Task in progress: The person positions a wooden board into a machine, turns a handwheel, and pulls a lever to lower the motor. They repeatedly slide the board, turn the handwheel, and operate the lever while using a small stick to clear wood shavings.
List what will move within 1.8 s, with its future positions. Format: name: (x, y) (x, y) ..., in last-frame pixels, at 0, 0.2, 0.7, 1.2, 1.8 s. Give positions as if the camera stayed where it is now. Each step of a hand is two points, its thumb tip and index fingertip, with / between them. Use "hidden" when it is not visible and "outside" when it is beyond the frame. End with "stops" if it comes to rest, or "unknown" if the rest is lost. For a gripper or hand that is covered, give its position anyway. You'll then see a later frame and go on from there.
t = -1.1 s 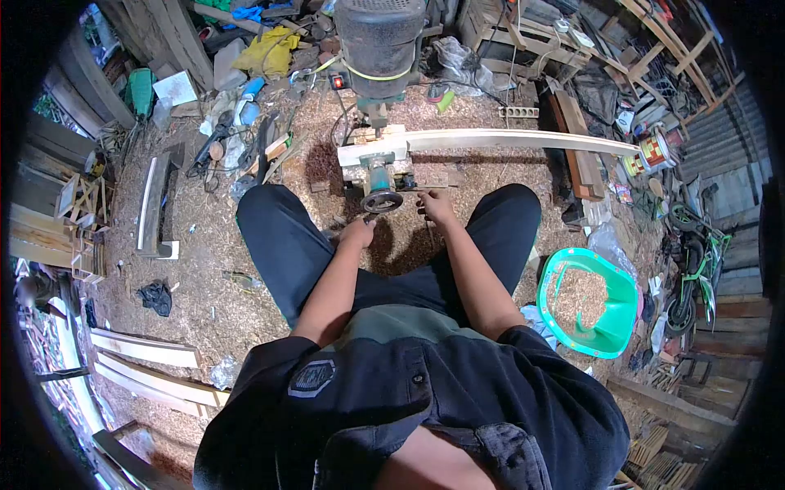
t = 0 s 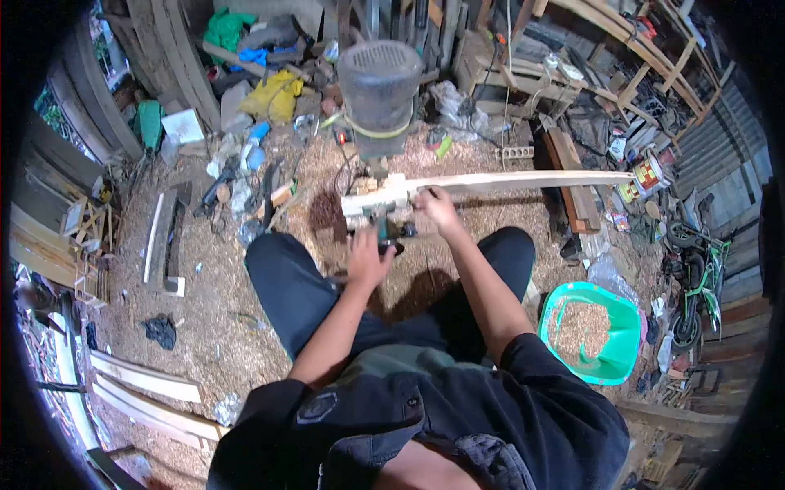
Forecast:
green lever with black grip: (418, 47) (418, 47) (429, 55) (436, 80) (432, 168)
left hand: (393, 249)/(374, 226) (409, 268)/(398, 236) (410, 269)/(398, 233) (408, 270)/(398, 234) (404, 272)/(399, 236)
right hand: (420, 188)/(417, 189) (431, 82)/(430, 79) (459, 17)/(427, 26) (473, 29)/(439, 48) (458, 202)/(450, 212)

